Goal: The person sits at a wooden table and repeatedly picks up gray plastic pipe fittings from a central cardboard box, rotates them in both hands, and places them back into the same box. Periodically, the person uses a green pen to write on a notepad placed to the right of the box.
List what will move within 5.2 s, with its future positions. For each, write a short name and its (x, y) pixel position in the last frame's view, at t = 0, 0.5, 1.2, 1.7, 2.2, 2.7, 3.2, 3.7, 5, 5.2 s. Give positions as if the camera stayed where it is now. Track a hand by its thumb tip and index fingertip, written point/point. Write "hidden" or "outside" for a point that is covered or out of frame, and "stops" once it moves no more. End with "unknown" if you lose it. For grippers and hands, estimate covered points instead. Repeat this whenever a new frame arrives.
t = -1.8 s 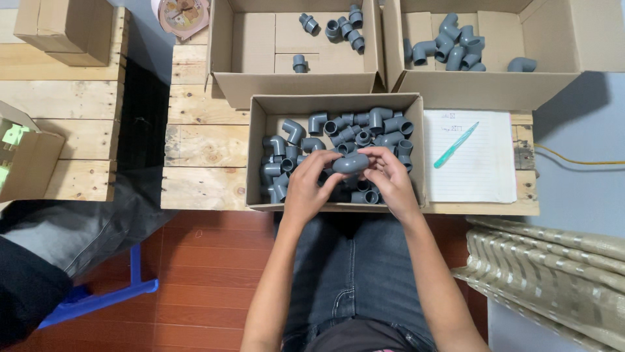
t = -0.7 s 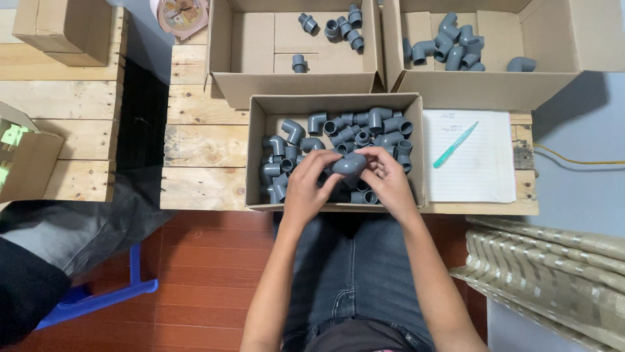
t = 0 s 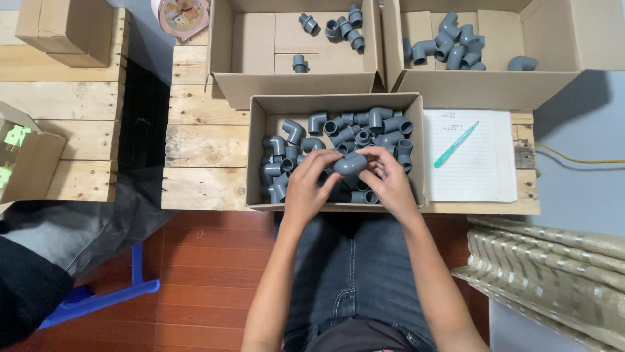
gray plastic elbow fitting: (351, 163) (347, 163) (351, 163) (351, 162) (350, 161) (349, 163) (349, 162) (350, 165) (349, 180) (350, 179)
left hand: (342, 172)/(344, 155) (341, 172)/(343, 154) (353, 185)/(344, 152) (352, 185)/(345, 152) (349, 182)/(344, 150) (352, 184)/(342, 154) (350, 181)/(343, 150) (347, 178)/(347, 150) (352, 191)/(351, 168) (351, 188)/(351, 168)
right hand: (359, 172)/(357, 150) (355, 173)/(354, 151) (367, 157)/(360, 157) (368, 161)/(363, 155) (362, 166)/(364, 154) (366, 161)/(358, 159) (365, 164)/(359, 157) (366, 164)/(359, 156) (363, 178)/(355, 161) (359, 180)/(353, 161)

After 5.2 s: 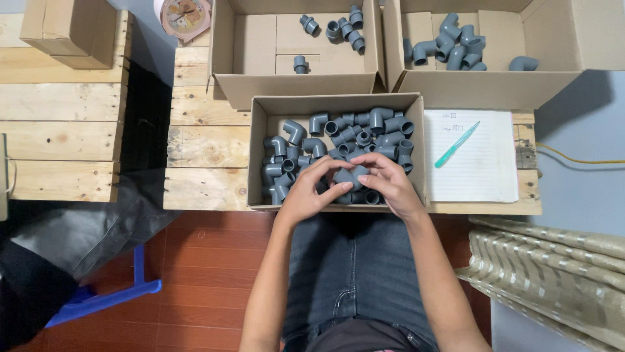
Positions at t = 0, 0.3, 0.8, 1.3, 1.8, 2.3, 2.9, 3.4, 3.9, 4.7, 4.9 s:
gray plastic elbow fitting: (351, 177) (349, 176) (348, 171) (346, 166) (348, 165) (347, 170) (347, 175) (353, 168) (493, 64) (460, 56) (460, 56)
green pen: (457, 145) (457, 145) (457, 145) (457, 145) (457, 145) (457, 145) (457, 145) (457, 145) (457, 145) (462, 149) (475, 146)
left hand: (351, 186)/(351, 165) (351, 187)/(352, 165) (351, 179)/(350, 161) (347, 169)/(345, 157) (346, 177)/(345, 152) (347, 182)/(344, 160) (345, 185)/(343, 169) (347, 182)/(348, 162) (346, 180)/(347, 166) (358, 181)/(365, 173) (404, 217)/(413, 209)
right hand: (359, 177)/(354, 158) (357, 175)/(349, 157) (357, 173)/(353, 158) (355, 171)/(353, 162) (356, 175)/(356, 154) (358, 171)/(354, 157) (356, 172)/(354, 160) (362, 165)/(360, 153) (491, 70)/(505, 63) (458, 142)/(461, 137) (476, 137)/(477, 123)

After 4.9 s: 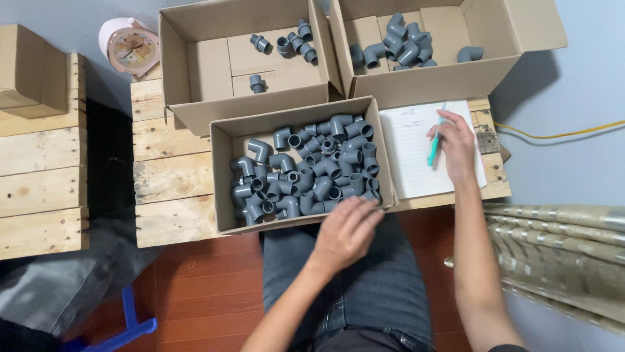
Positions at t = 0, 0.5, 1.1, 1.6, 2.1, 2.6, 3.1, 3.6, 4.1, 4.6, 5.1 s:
green pen: (436, 139) (467, 124) (460, 126) (434, 147) (420, 146) stops
gray plastic elbow fitting: (260, 150) (260, 150) (260, 150) (260, 150) (260, 150) (260, 151) (261, 152) (261, 154) (282, 161) (306, 152) (306, 162)
left hand: (376, 220)/(382, 211) (406, 223)/(420, 204) (403, 223)/(423, 203) (402, 254)/(419, 230) (318, 189)/(320, 172) (289, 153)/(287, 131) (291, 153)/(286, 131) (269, 163)/(260, 145) (302, 153)/(293, 147) (314, 161)/(299, 140) (314, 166)/(309, 150)
right hand: (437, 129)/(437, 115) (441, 118)/(446, 120) (435, 120)/(440, 125) (440, 134)/(435, 130) (432, 146)/(421, 137) (426, 170)/(424, 156) (407, 214)/(412, 198) (413, 202)/(420, 186) (326, 176)/(327, 151) (319, 159)/(313, 143) (321, 160)/(314, 139)

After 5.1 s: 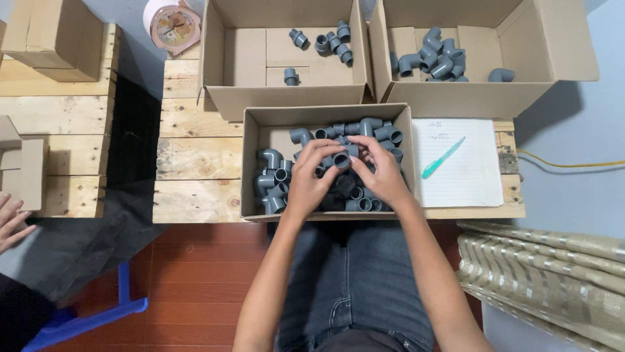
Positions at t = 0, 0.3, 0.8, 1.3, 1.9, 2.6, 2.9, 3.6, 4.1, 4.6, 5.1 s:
right hand: (351, 158)/(347, 137) (352, 157)/(345, 140) (352, 158)/(348, 143) (353, 161)/(346, 143) (352, 166)/(348, 146) (351, 168)/(347, 150) (351, 166)/(348, 147) (344, 168)/(342, 151) stops

